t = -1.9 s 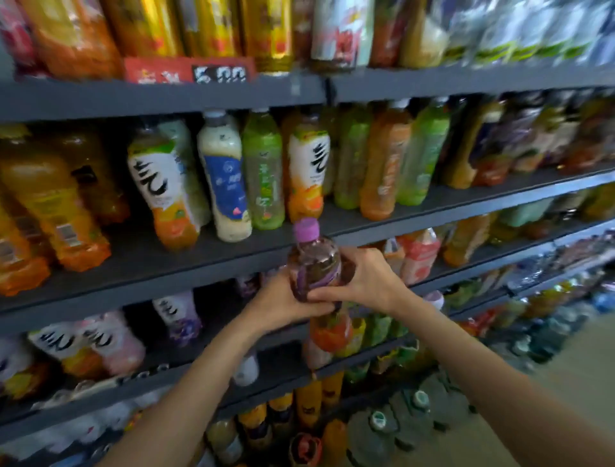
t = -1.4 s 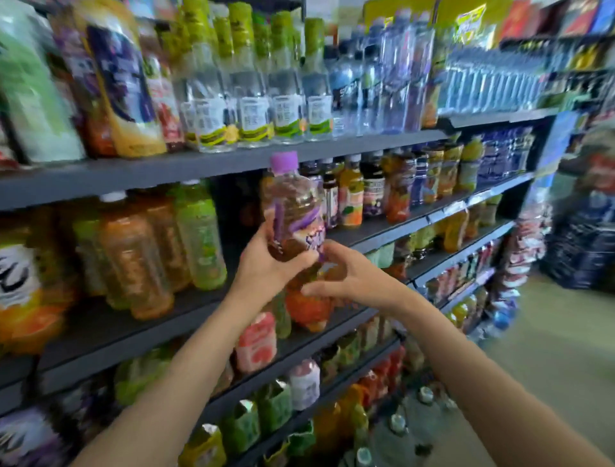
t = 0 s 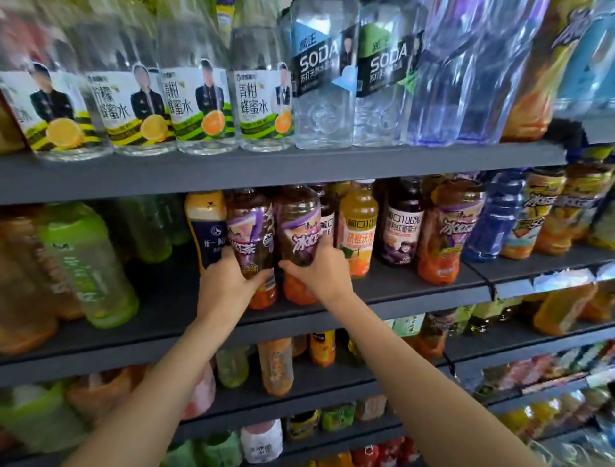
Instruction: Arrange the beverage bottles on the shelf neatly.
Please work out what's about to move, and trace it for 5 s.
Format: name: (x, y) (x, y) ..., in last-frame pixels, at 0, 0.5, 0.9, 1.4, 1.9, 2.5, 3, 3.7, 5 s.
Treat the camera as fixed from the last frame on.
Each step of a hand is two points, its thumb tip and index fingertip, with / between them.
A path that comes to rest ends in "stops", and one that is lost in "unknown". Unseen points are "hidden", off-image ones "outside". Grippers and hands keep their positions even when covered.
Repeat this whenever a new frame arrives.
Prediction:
purple-label iced tea bottle: (300, 246) (293, 237) (290, 227) stops
purple-label iced tea bottle: (449, 229) (449, 229) (449, 229) (449, 229) (448, 229) (411, 235) (376, 231) (363, 232) (292, 250)
orange juice bottle with white cap: (357, 229) (357, 229) (357, 229) (357, 229) (357, 229) (357, 231) (330, 244) (317, 251) outside
left hand: (269, 265)/(237, 254) (268, 261)/(230, 250) (267, 262)/(235, 252) (308, 271)/(302, 243) (366, 263)/(356, 231) (381, 222)/(344, 198) (349, 254)/(314, 208) (339, 256)/(303, 212) outside
right hand: (281, 261)/(312, 245) (288, 266)/(302, 237) (318, 215)/(335, 176) (367, 217)/(380, 197) (430, 240)/(456, 243) (398, 250)/(425, 241) (365, 246)/(388, 240) (356, 257)/(376, 244) outside

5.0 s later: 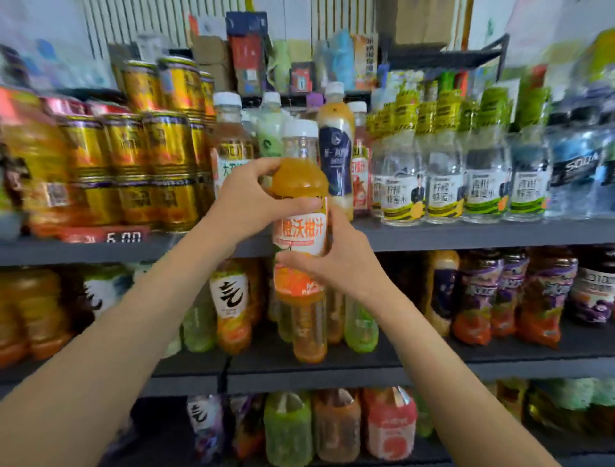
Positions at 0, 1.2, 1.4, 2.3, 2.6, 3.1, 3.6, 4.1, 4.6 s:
orange juice bottle with white cap: (300, 212) (336, 166) (336, 165) (325, 163) (343, 163) (366, 162) (369, 161) (349, 162) (330, 177)
pale green milk tea bottle: (271, 130) (275, 160) (280, 157) (257, 158) (272, 158) (280, 155) (275, 176) stops
tan milk tea bottle with navy label: (335, 154) (335, 154) (335, 154) (335, 154) (335, 154) (335, 154) (329, 155) (285, 155) (282, 151)
left hand: (327, 207)/(304, 172) (293, 143)/(260, 101) (294, 148)/(267, 98) (281, 144)/(243, 85) (295, 143)/(259, 94) (312, 131)/(285, 81) (340, 176)/(316, 169) (303, 181)/(278, 166) (302, 186)/(273, 162)
right hand: (275, 256)/(304, 215) (307, 176)/(347, 164) (308, 174)/(349, 164) (297, 186)/(341, 169) (315, 185)/(359, 167) (342, 180)/(388, 167) (342, 180)/(388, 167) (325, 181)/(367, 167) (322, 153)/(335, 157)

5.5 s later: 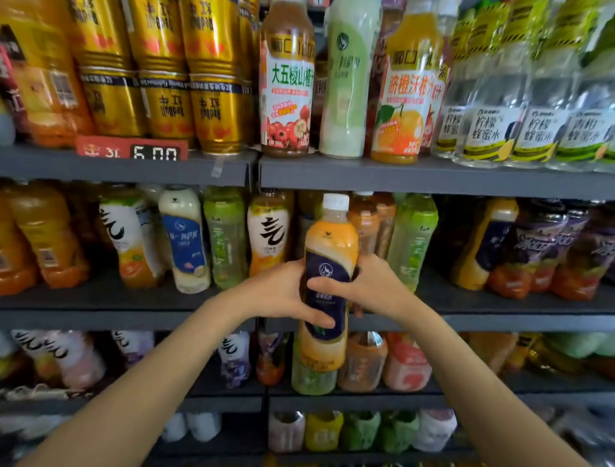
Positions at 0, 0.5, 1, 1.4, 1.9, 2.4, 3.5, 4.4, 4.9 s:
tan milk tea bottle with navy label: (327, 282) (299, 303) (140, 340) outside outside outside (140, 252) (222, 267) (280, 282)
white-label orange sparkling drink bottle: (132, 236) (132, 236) (132, 236) (132, 236) (132, 236) (132, 236) (109, 230) stops
cream milk tea bottle with blue label: (185, 239) (185, 239) (185, 239) (185, 239) (185, 239) (185, 239) (185, 239) (177, 235) (160, 228)
left hand: (340, 322)/(345, 272) (306, 339)/(304, 293) (128, 361)/(136, 334) (25, 355)/(49, 296) (6, 353)/(36, 293) (9, 337)/(39, 273) (119, 244)/(96, 229) (201, 256)/(178, 241) (245, 225)/(212, 180)
right hand: (308, 282)/(318, 278) (281, 319)/(301, 310) (147, 347)/(189, 328) outside/(68, 319) (8, 335)/(78, 281) (11, 290)/(79, 254) (161, 252)/(206, 232) (229, 266)/(270, 245) (271, 275)/(305, 266)

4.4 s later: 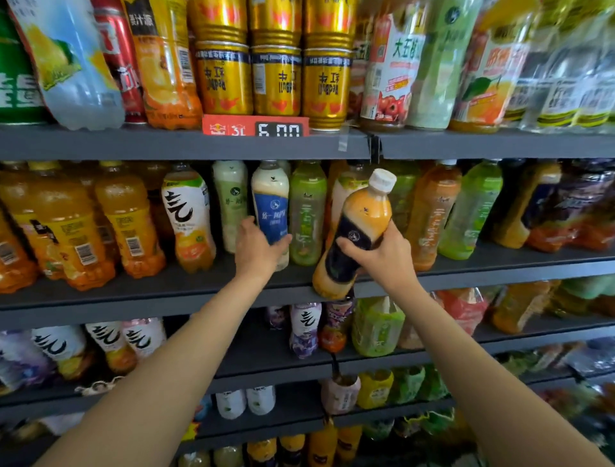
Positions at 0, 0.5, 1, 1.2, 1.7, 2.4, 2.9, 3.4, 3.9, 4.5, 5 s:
tan milk tea bottle with navy label: (353, 236) (388, 248) (389, 266) (385, 256) (402, 262) (310, 219) (311, 218) (305, 211) stops
green tea bottle with white cap: (307, 213) (315, 209) (308, 212) (302, 213) (313, 213) (238, 227) (246, 225) (245, 224) (328, 244) (525, 227) (505, 216)
amber honey tea bottle: (432, 216) (432, 216) (432, 216) (432, 216) (432, 216) (432, 216) (432, 216) (432, 216) (432, 216) (432, 214) (417, 215)
left hand: (291, 233)/(260, 221) (333, 200)/(305, 158) (325, 199)/(289, 171) (319, 203)/(277, 175) (330, 198)/(298, 165) (258, 218)/(219, 175) (261, 212)/(228, 169) (257, 247)/(236, 221) (344, 276)/(318, 234) (442, 226)/(409, 206) (435, 235)/(402, 217)
right hand: (340, 237)/(368, 216) (371, 244)/(392, 235) (370, 260)/(391, 254) (369, 246)/(392, 244) (381, 258)/(403, 247) (299, 217)/(327, 198) (296, 246)/(327, 232) (301, 237)/(315, 234) (340, 239)/(341, 226) (513, 226)/(548, 238) (500, 214)/(524, 214)

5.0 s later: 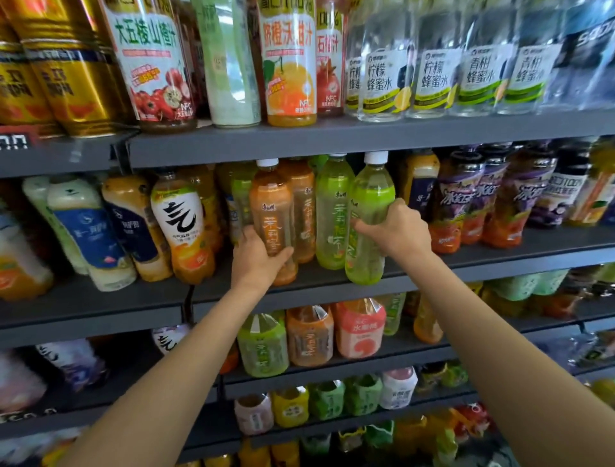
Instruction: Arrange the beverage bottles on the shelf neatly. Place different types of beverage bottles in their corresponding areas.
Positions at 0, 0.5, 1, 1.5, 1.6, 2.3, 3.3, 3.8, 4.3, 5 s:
green tea bottle with white cap: (369, 219) (376, 217) (411, 213) (405, 213) (404, 213) (349, 208) (340, 208) (347, 204) (353, 200) (353, 207)
green tea bottle with white cap: (333, 212) (334, 206) (332, 214) (352, 204) (345, 203) (327, 196) stops
green tea bottle with white cap: (242, 202) (242, 202) (242, 202) (242, 202) (242, 202) (242, 202) (233, 232) (336, 225) (389, 211) (389, 209)
left hand: (290, 245)/(257, 225) (346, 238)/(316, 219) (351, 238)/(311, 229) (360, 226)/(334, 216) (352, 223)/(327, 213) (278, 247)/(266, 223) (251, 240)/(216, 232) (345, 247)/(322, 221) (366, 235)/(354, 218) (215, 242)/(197, 224)
right hand: (350, 217)/(387, 215) (354, 216)/(391, 211) (396, 211)/(433, 207) (392, 209)/(427, 204) (390, 209)/(425, 203) (339, 207)/(361, 206) (260, 241)/(294, 226) (331, 273)/(331, 244) (381, 234)/(398, 227) (240, 226)/(245, 223)

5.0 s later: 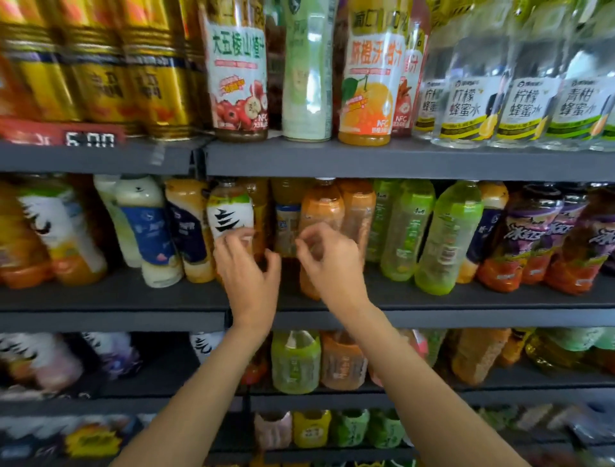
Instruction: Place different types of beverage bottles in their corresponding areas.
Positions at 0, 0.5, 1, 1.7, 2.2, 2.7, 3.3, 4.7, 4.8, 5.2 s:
yellow lemon drink bottle with blue-white label: (287, 218) (287, 218) (285, 211) (263, 240) (205, 262) outside outside outside outside outside
left hand: (268, 254)/(253, 233) (245, 245)/(214, 234) (241, 250)/(213, 233) (237, 248)/(209, 231) (180, 256)/(181, 239) outside outside outside outside outside
right hand: (297, 240)/(301, 237) (267, 213)/(299, 180) (273, 233)/(301, 219) (242, 254)/(284, 240) (193, 295)/(200, 263) outside outside outside outside outside

